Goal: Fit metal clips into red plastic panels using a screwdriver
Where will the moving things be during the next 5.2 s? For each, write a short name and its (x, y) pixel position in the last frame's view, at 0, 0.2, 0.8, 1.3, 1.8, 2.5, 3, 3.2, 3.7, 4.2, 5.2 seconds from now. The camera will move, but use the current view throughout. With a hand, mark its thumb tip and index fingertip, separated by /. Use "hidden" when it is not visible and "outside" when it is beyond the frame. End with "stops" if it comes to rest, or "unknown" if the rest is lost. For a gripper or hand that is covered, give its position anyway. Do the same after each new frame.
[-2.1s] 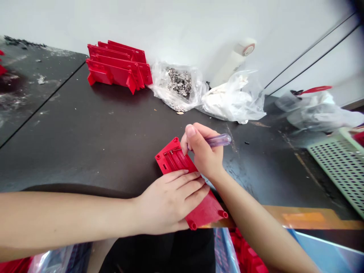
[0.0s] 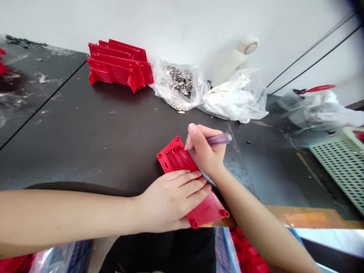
purple-handled screwdriver: (206, 142) (211, 141) (208, 142) (206, 138) (205, 137) (203, 138) (201, 137) (204, 137) stops
right hand: (190, 124)/(192, 151) (196, 123)/(196, 149) (192, 125)/(189, 147) (189, 120)/(189, 146) (191, 119)/(188, 144) (190, 121)/(189, 146) (189, 120)/(190, 145) (190, 121)/(188, 145) (192, 119)/(188, 144) (187, 117)/(192, 142) (190, 120)/(188, 145)

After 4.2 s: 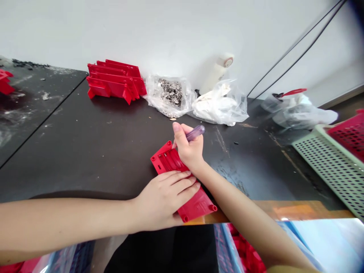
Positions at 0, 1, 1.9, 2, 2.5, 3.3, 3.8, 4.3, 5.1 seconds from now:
right hand: (173, 124)/(180, 146) (175, 127)/(177, 148) (171, 129)/(180, 148) (170, 128)/(180, 147) (173, 129)/(179, 150) (178, 130)/(180, 150) (175, 130)/(178, 151) (177, 129)/(177, 149) (170, 132)/(180, 152)

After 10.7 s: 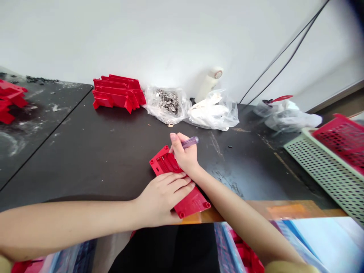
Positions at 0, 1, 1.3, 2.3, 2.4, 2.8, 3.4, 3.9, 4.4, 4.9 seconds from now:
red plastic panel: (178, 182) (178, 177) (204, 166) (169, 183) (169, 184) (167, 179) (166, 175) stops
purple-handled screwdriver: (182, 146) (264, 196) (280, 207) (211, 197) (209, 201) (200, 199) (192, 193) (190, 195) (190, 198) (191, 198)
left hand: (186, 211)/(194, 187) (171, 154)/(161, 153) (201, 170)/(194, 158) (162, 213)/(166, 195) (165, 214)/(168, 192) (169, 210)/(166, 181) (168, 207)/(164, 178) (166, 201)/(164, 178) (162, 199)/(165, 178) (164, 197)/(166, 178)
right hand: (171, 133)/(174, 150) (259, 177)/(250, 194) (285, 188)/(265, 200) (217, 204)/(208, 193) (212, 206)/(206, 197) (199, 200)/(196, 195) (192, 196)/(190, 192) (188, 202)/(184, 196) (188, 201)/(186, 197) (188, 201)/(188, 203)

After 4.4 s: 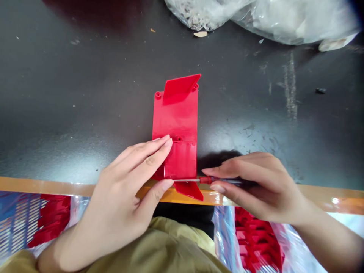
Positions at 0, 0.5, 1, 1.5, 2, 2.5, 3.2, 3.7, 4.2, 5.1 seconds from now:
purple-handled screwdriver: (215, 180) (215, 179) (232, 173) (211, 176) (211, 179) (210, 179) (208, 180) (208, 181) (211, 178) (209, 175)
left hand: (165, 174)/(173, 143) (168, 173)/(174, 143) (155, 176)/(171, 139) (162, 179)/(177, 139) (162, 177)/(174, 136) (165, 177)/(179, 146) (169, 177)/(183, 143) (167, 171)/(180, 144) (170, 170)/(173, 147) (163, 168)/(179, 141)
right hand: (210, 184)/(206, 176) (208, 184)/(208, 184) (223, 176)/(219, 179) (200, 185)/(198, 180) (198, 184)/(203, 182) (198, 182)/(201, 180) (199, 178)/(203, 177) (200, 178)/(205, 182) (199, 178)/(213, 194) (194, 182)/(200, 188)

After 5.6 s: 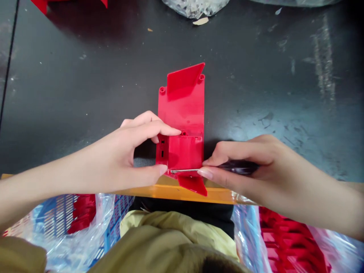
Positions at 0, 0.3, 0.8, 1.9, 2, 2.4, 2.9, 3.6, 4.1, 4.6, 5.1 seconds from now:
red plastic panel: (181, 130) (182, 129) (183, 127) (184, 129) (184, 129) (184, 129) (184, 129) (184, 128) (186, 130) (190, 132) (191, 131)
purple-handled screwdriver: (215, 168) (215, 169) (217, 169) (214, 171) (214, 171) (214, 172) (216, 169) (217, 170) (227, 172) (244, 183) (237, 183)
left hand: (167, 168)/(185, 142) (169, 167)/(183, 146) (177, 167)/(180, 145) (179, 162)/(181, 140) (178, 158)/(182, 140) (174, 153)/(182, 139) (176, 153)/(183, 138) (181, 167)/(181, 138) (180, 160)/(182, 138) (195, 178)/(193, 138) (200, 173)/(177, 150)
right hand: (198, 177)/(204, 181) (200, 174)/(208, 184) (201, 170)/(213, 184) (198, 173)/(222, 185) (199, 171)/(221, 186) (200, 173)/(220, 189) (201, 174)/(221, 184) (201, 170)/(218, 186) (217, 170)/(235, 185) (234, 196)/(226, 188) (227, 182)/(227, 182)

